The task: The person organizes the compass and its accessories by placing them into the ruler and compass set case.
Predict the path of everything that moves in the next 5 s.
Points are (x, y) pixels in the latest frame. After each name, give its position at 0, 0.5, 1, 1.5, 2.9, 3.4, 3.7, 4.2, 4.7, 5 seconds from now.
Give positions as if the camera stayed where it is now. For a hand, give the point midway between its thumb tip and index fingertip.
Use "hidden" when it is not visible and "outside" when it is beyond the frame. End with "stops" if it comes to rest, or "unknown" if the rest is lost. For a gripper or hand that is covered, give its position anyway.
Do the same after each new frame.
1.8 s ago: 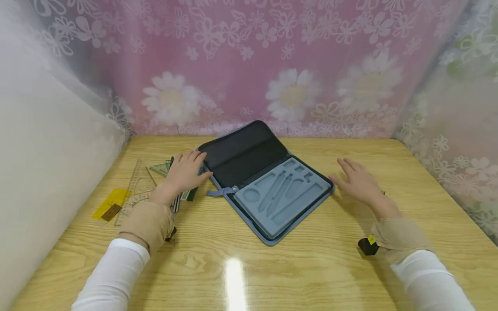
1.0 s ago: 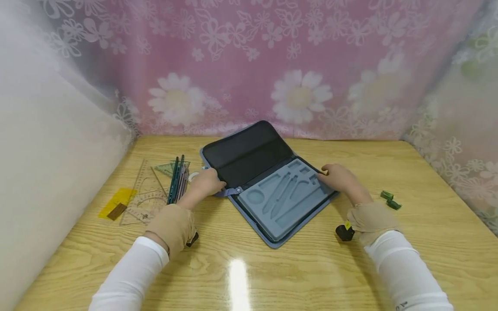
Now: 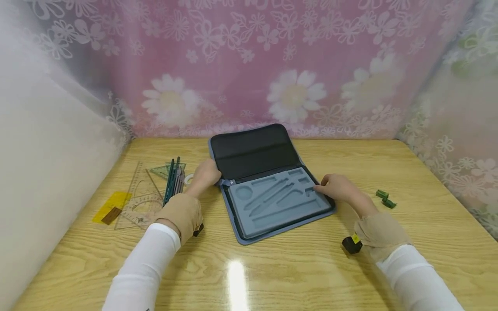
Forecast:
small green pencil sharpener: (382, 194) (382, 194) (382, 194) (382, 194) (376, 188) (323, 175) (305, 180) (300, 188) stops
left hand: (221, 175) (224, 172) (228, 172) (233, 172) (228, 180) stops
right hand: (322, 187) (319, 190) (317, 195) (317, 194) (378, 187) (326, 178) (310, 182) (304, 188) stops

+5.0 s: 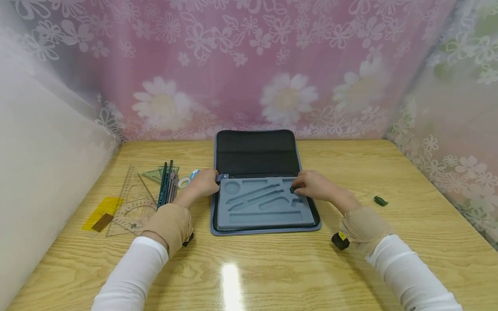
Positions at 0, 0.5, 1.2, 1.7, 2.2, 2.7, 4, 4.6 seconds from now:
green L-shaped compass adapter: (381, 200) (381, 200) (378, 197) (376, 195) (373, 190) (355, 182) (296, 200) (295, 202)
right hand: (298, 190) (302, 190) (362, 188) (376, 196) (372, 191) (352, 186) (301, 196) (303, 201)

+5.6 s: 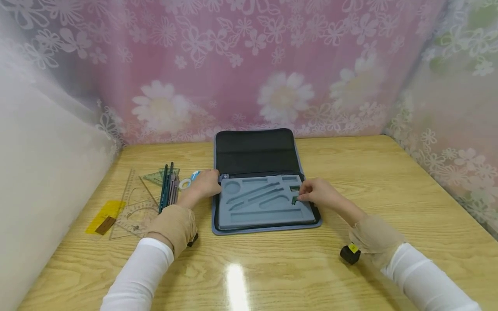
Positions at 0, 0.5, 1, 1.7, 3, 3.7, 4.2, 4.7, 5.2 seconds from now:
small white tape roll: (184, 184) (184, 184) (184, 184) hidden (210, 177) (212, 179) (209, 181) (223, 181) (238, 180)
blue utility knife: (195, 176) (195, 176) (195, 176) (195, 176) (214, 175) (217, 174) (207, 185) (204, 189) (204, 189)
left hand: (224, 180) (223, 180) (222, 178) (194, 174) (218, 179) (220, 180) (218, 180) (222, 178) (250, 183)
right hand: (304, 198) (305, 190) (301, 183) stops

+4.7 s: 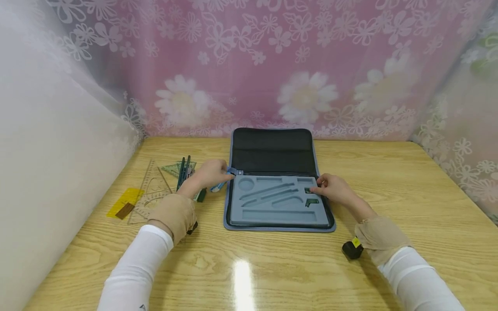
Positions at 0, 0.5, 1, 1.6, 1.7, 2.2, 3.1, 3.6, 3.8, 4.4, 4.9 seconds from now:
small white tape roll: (238, 178) (252, 179) (254, 182) (252, 183) (251, 183) (250, 184) (249, 184) stops
left hand: (236, 175) (264, 182) (269, 181) (262, 187) (260, 186) (258, 186) (258, 187) (256, 188) (255, 183) (230, 175) (231, 178)

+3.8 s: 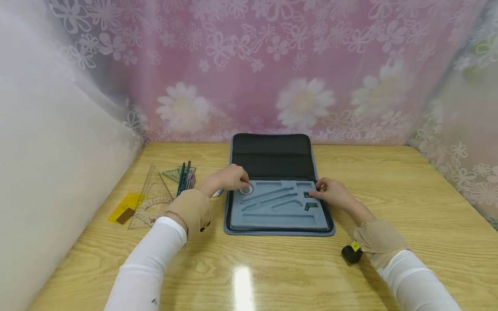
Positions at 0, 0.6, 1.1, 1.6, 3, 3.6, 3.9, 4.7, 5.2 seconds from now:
blue utility knife: (218, 192) (218, 192) (218, 191) (221, 187) (290, 199) (290, 204) stops
left hand: (254, 186) (229, 179) (230, 182) (229, 176) (288, 192) (292, 204) (291, 205) (285, 206) (284, 207)

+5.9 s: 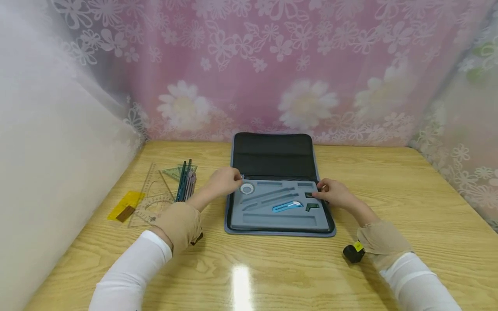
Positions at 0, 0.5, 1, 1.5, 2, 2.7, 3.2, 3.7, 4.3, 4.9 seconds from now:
white eraser in green sleeve: (197, 197) (197, 197) (196, 198) (198, 197) (213, 174) (272, 169) (308, 179) (308, 185) stops
left hand: (247, 183) (208, 186) (204, 197) (207, 197) (216, 180) (274, 172) (304, 182) (306, 186) (303, 185) (282, 185)
right hand: (319, 191) (320, 191) (319, 191) (320, 191) (320, 191) (323, 191) (323, 191) (323, 191) (321, 186) (305, 185)

